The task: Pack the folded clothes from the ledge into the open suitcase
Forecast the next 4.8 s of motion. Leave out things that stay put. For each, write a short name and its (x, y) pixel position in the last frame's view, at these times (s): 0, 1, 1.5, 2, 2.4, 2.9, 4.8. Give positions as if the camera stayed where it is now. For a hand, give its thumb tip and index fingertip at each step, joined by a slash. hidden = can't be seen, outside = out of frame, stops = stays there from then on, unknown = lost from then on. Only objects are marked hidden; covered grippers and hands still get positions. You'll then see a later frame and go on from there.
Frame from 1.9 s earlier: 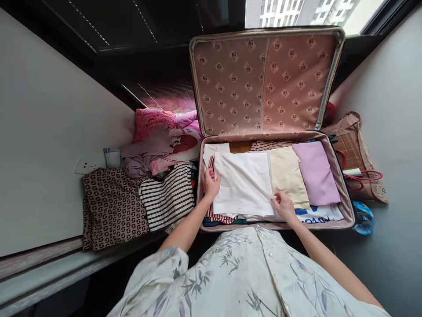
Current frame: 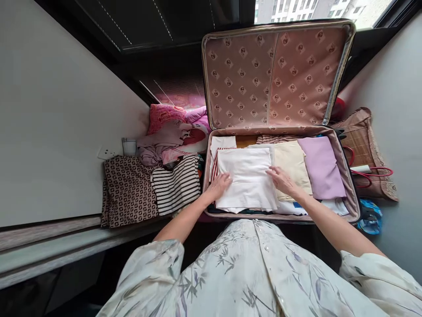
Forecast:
white folded garment: (246, 179) (245, 163) (244, 180) (245, 177) (244, 143) (241, 144) (245, 144)
black and white striped shirt: (176, 186) (176, 186) (176, 186) (176, 186) (176, 186) (176, 186) (157, 177)
left hand: (223, 184)/(233, 180) (224, 162)/(223, 162) (221, 185)/(220, 181) (226, 183)/(222, 179) (221, 149)/(216, 139) (239, 154)/(233, 144) (121, 196)/(121, 181)
right hand: (273, 177)/(264, 171) (268, 163)/(268, 164) (268, 182)/(270, 182) (266, 181)/(267, 180) (265, 148)/(270, 141) (250, 161)/(251, 150) (179, 174)/(185, 164)

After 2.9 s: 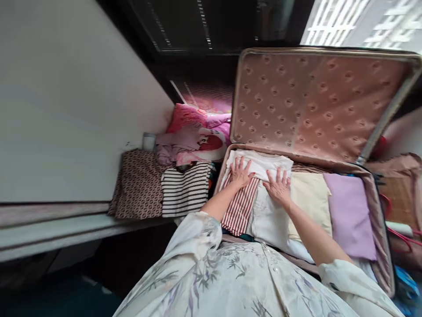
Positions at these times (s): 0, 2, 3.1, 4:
black and white striped shirt: (185, 189) (177, 187) (258, 209) (251, 209)
pale greenish-cream garment: (186, 219) (186, 219) (186, 219) (186, 196)
left hand: (254, 174)/(251, 161) (133, 202)/(136, 186) (227, 215)/(225, 197) unknown
right hand: (266, 184)/(269, 172) (193, 196)/(201, 185) (281, 230)/(290, 214) (193, 188)/(196, 185)

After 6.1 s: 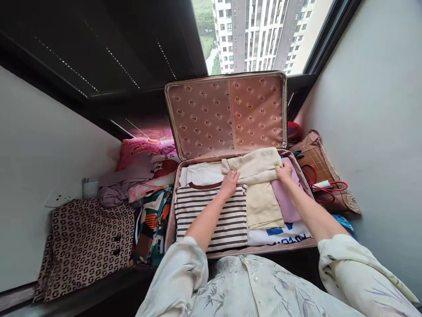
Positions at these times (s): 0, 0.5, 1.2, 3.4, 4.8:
teal and orange patterned garment: (154, 225) (154, 225) (154, 225) (122, 227) (297, 220)
left hand: (234, 182)/(240, 170) (241, 182)/(240, 171) (219, 206)/(220, 197) (116, 264)/(128, 251) (247, 226)/(256, 226)
right hand: (276, 165)/(280, 166) (274, 169)/(278, 161) (266, 189)/(270, 178) (129, 208)/(133, 206) (296, 218)/(302, 217)

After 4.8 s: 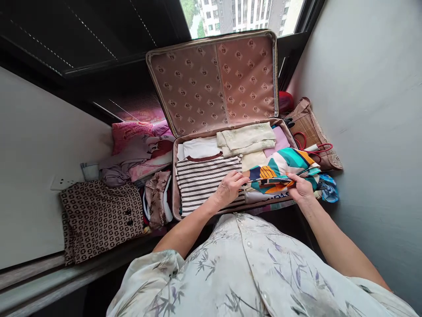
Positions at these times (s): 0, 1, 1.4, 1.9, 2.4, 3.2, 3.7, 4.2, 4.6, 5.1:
teal and orange patterned garment: (284, 172) (264, 183) (265, 180) (261, 183) (260, 194) stops
pink floral satin garment: (157, 195) (157, 195) (157, 195) (157, 195) (157, 195) (152, 194) (145, 205) (156, 167) (257, 141) (264, 163)
left hand: (241, 182)/(249, 182) (244, 177)/(241, 177) (250, 185)/(254, 170) (243, 205)/(245, 186) (171, 213)/(161, 208) (153, 215)/(158, 209) (147, 227)/(154, 224) (145, 208)/(153, 198) (233, 169)/(238, 163) (249, 181)/(253, 173)
right hand: (284, 174)/(289, 173) (285, 165)/(286, 163) (282, 166)/(291, 153) (282, 190)/(280, 172) (234, 194)/(231, 185) (152, 194)/(155, 190) unknown

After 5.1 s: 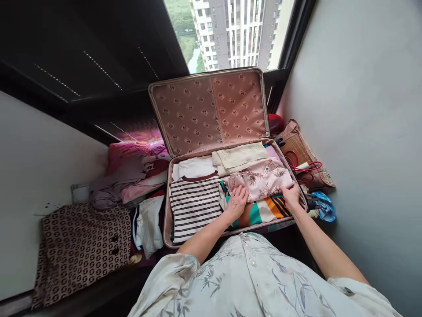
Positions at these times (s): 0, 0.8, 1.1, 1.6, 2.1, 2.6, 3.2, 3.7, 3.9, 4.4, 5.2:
pink floral satin garment: (259, 180) (267, 178) stops
off-white thin garment: (150, 225) (150, 225) (141, 220) (86, 268) (170, 198) (200, 212) (201, 213) (191, 223) stops
red, brown and black sweater: hidden (144, 228) (144, 228) (144, 228) (144, 228) (144, 228) (144, 228) (144, 228) (144, 228) (138, 227) (95, 241)
left hand: (244, 200)/(248, 192) (159, 235)/(147, 234) (151, 237)/(151, 228) (92, 251)/(108, 244) (154, 211)/(164, 204) (192, 235)/(194, 221) (200, 228)/(198, 207) (155, 226)/(147, 223) (172, 227)/(154, 226) (160, 227)/(153, 225) (114, 243)/(115, 229)

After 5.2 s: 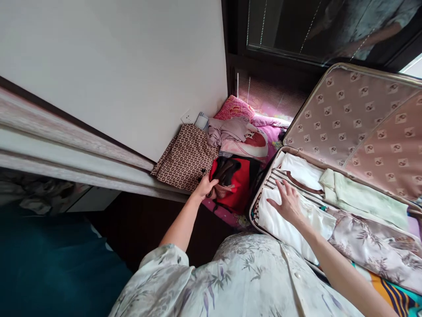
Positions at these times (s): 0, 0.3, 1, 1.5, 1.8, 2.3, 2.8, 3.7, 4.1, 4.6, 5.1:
red, brown and black sweater: (226, 174) (253, 185) (309, 163) (322, 205) (312, 206) (316, 206) (331, 210) (320, 228) (325, 233) (316, 227) (315, 225)
left hand: (218, 180)/(221, 169) (247, 189)/(247, 176) (266, 134)/(268, 136) (285, 182)/(286, 180) (282, 188)/(279, 182) (282, 188)/(284, 174) (276, 201)/(285, 201) (257, 250)/(267, 253) (275, 252)/(276, 245) (270, 201)/(267, 193) (278, 207)/(282, 210)
right hand: (269, 198)/(274, 180) (250, 191)/(246, 186) (347, 164)/(336, 159) (357, 214)/(353, 216) (335, 217)/(337, 216) (334, 212)/(337, 207) (342, 244)/(342, 220) (350, 296)/(350, 293) (348, 286)/(339, 258) (296, 203)/(295, 201) (268, 178)/(275, 179)

